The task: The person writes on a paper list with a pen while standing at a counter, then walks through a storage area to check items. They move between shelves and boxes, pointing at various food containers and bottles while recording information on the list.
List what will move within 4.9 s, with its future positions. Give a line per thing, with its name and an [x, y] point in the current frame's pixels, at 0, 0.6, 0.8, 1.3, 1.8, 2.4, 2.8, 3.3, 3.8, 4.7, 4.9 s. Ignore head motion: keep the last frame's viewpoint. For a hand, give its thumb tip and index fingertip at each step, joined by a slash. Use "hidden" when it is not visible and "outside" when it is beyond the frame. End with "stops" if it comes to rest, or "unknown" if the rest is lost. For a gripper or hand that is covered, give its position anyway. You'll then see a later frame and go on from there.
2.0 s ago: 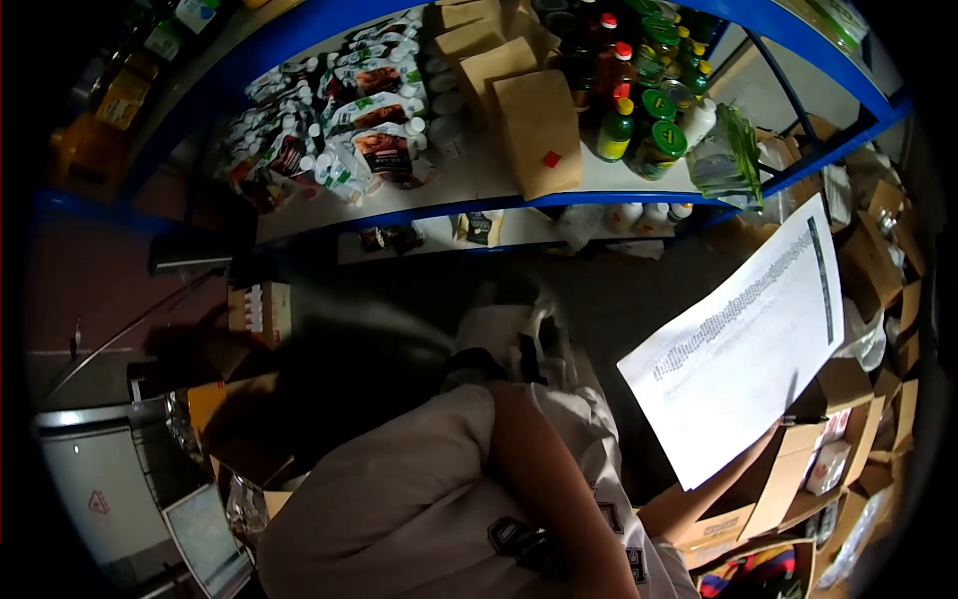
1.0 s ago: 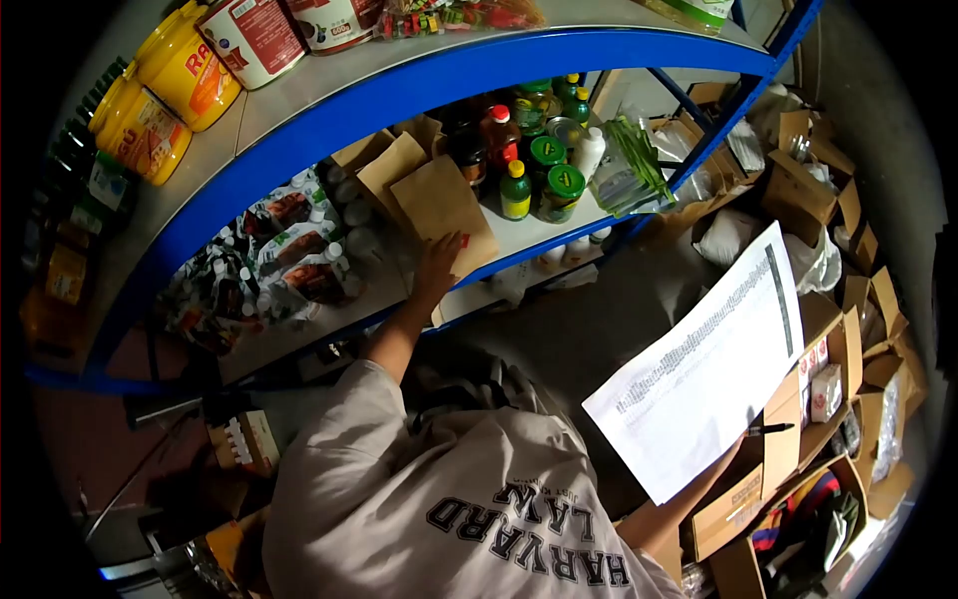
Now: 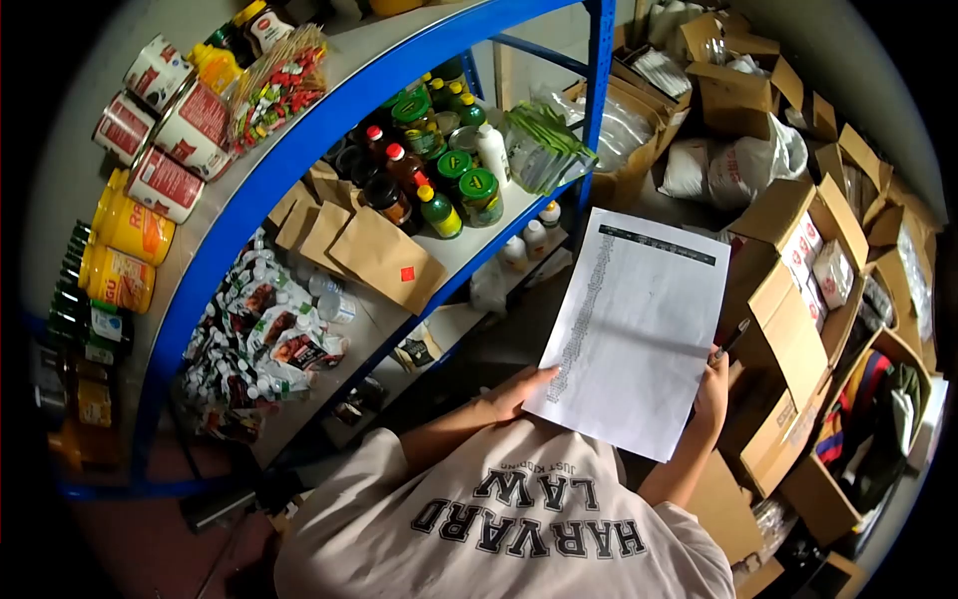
printed paper list: [635, 332] [690, 351] [694, 347] [682, 316] [718, 243] [866, 277] [868, 281] [867, 266] [873, 304] [867, 292] [869, 302]
black pen: [732, 337] [754, 365] [786, 376] [796, 423] [830, 401] [799, 436] [714, 463] [687, 486] [657, 479] [659, 541] [640, 558]
cardboard box of clear plastic cup sleeves: hidden [738, 552] [738, 552] [738, 552] [738, 552] [738, 552] [738, 552] [738, 552] [738, 552] outside outside
left hand: [554, 365]/[576, 371] [615, 406]/[610, 415] [640, 403]/[633, 413] [641, 384]/[640, 403] [695, 313]/[692, 325] [834, 296]/[825, 304] [836, 304]/[827, 312] [829, 300]/[823, 306] [834, 320]/[821, 327] [822, 312]/[819, 307] [827, 315]/[817, 321]
right hand: [694, 357]/[694, 345] [732, 373]/[724, 384] [769, 377]/[757, 376] [801, 403]/[773, 385] [832, 372]/[813, 355] [813, 418]/[800, 401] [714, 436]/[711, 441] [686, 469]/[682, 468] [649, 477]/[647, 476] [655, 535]/[660, 530] [635, 544]/[639, 540]

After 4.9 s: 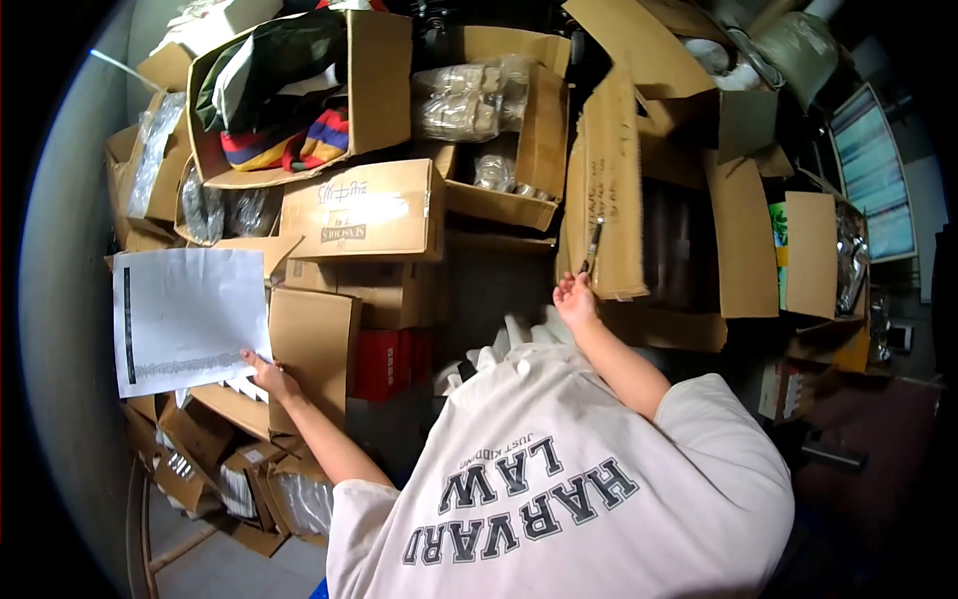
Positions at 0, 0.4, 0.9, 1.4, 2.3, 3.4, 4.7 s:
printed paper list: [190, 320] [188, 320] [186, 318] [179, 355] [178, 345] [176, 334] [199, 341]
black pen: [591, 249] [603, 249] [620, 246] [602, 208] [422, 311] [254, 361] [244, 346]
cardboard box of clear plastic cup sleeves: [659, 240] [647, 227] [650, 222] [613, 240] [367, 425] stops
left hand: [245, 353]/[259, 348] [243, 351]/[258, 345] [242, 354]/[255, 350] [231, 368]/[244, 359] [233, 365]/[247, 357] [216, 379]/[233, 373] [226, 369]/[245, 371]
right hand: [583, 272]/[577, 270] [595, 267]/[586, 269] [606, 263]/[598, 267] [598, 215]/[579, 219] [443, 329]/[436, 336] [237, 374]/[253, 380] [231, 356]/[254, 356]

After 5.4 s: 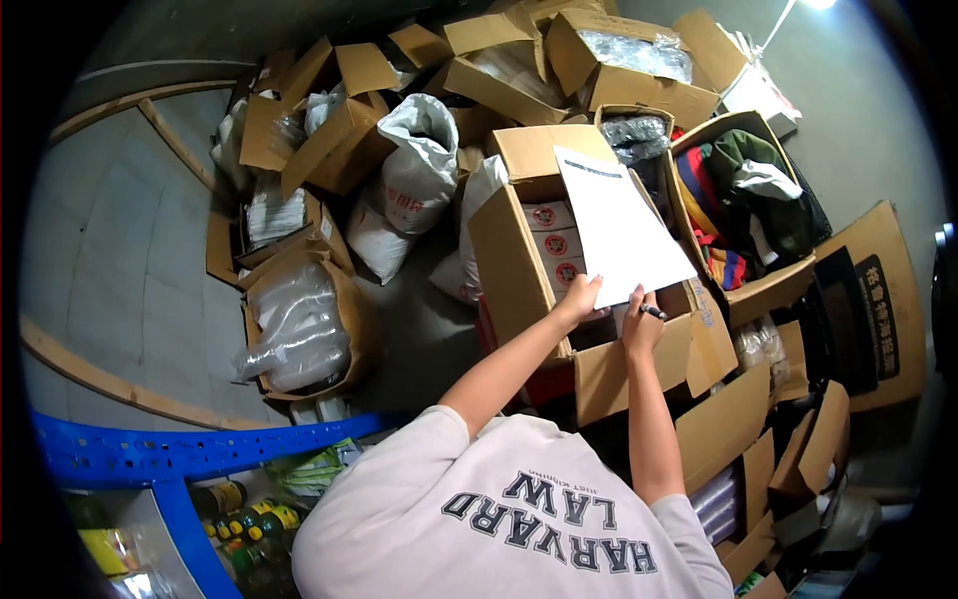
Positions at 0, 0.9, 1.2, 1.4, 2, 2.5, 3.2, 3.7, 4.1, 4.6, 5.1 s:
printed paper list: [617, 228] [657, 240] [657, 240] [657, 242] [662, 247] [669, 258] [676, 274] [681, 280] [681, 287] [684, 294] [738, 388]
black pen: [651, 311] [628, 355] [628, 356] [630, 359] [721, 401] [594, 359] [712, 402] [706, 391] [718, 371] [714, 385] [731, 481]
left hand: [600, 268]/[609, 286] [602, 268]/[609, 285] [601, 268]/[603, 287] [600, 267]/[601, 286] [604, 272]/[608, 288] [608, 275]/[610, 295] [616, 282]/[622, 299] [619, 284]/[624, 303] [621, 287]/[628, 303] [626, 291]/[631, 306] [695, 389]/[681, 402]
right hand: [640, 288]/[636, 302] [636, 318]/[635, 318] [636, 318]/[634, 321] [634, 319]/[632, 329] [723, 355]/[711, 344] [562, 366]/[555, 385] [694, 376]/[681, 360] [704, 376]/[693, 372] [690, 372]/[682, 378] [686, 382]/[678, 387] [716, 468]/[707, 471]

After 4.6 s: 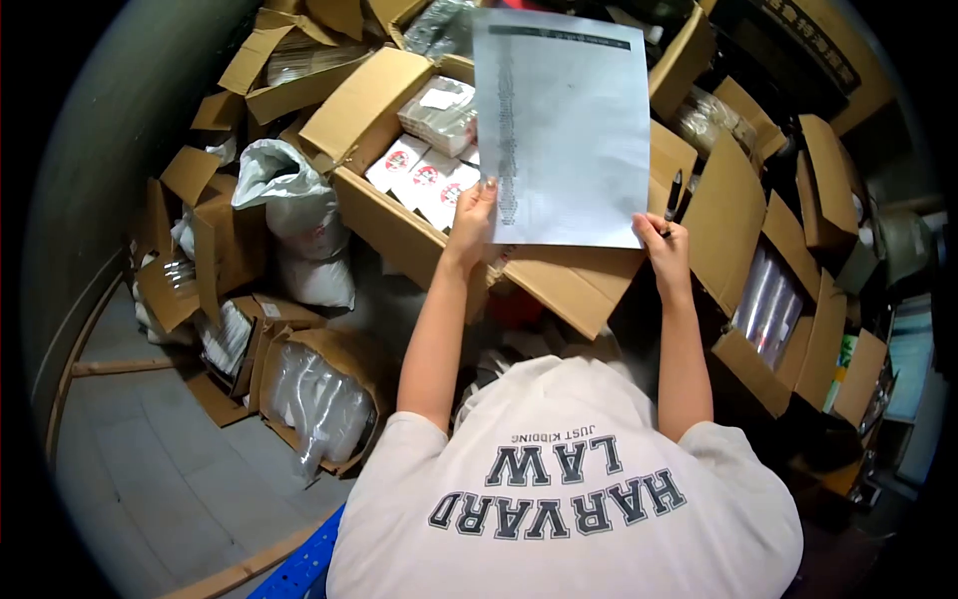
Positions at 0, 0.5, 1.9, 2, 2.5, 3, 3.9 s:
printed paper list: [563, 132] [701, 189] [860, 411] [869, 409] [886, 382] [895, 376] [900, 373]
black pen: [672, 201] [763, 288] [802, 518] [806, 519] [834, 496] [864, 469] hidden
left hand: [493, 178]/[515, 186] [646, 227]/[641, 248] [855, 406]/[843, 406] [860, 396]/[848, 395] [878, 354]/[865, 359] [889, 345]/[878, 350] [899, 336]/[889, 338]
right hand: [639, 218]/[634, 228] [736, 285]/[730, 291] [810, 489]/[805, 485] [814, 495]/[809, 483] [828, 484]/[829, 460] [857, 470]/[864, 452] [849, 491]/[849, 479]

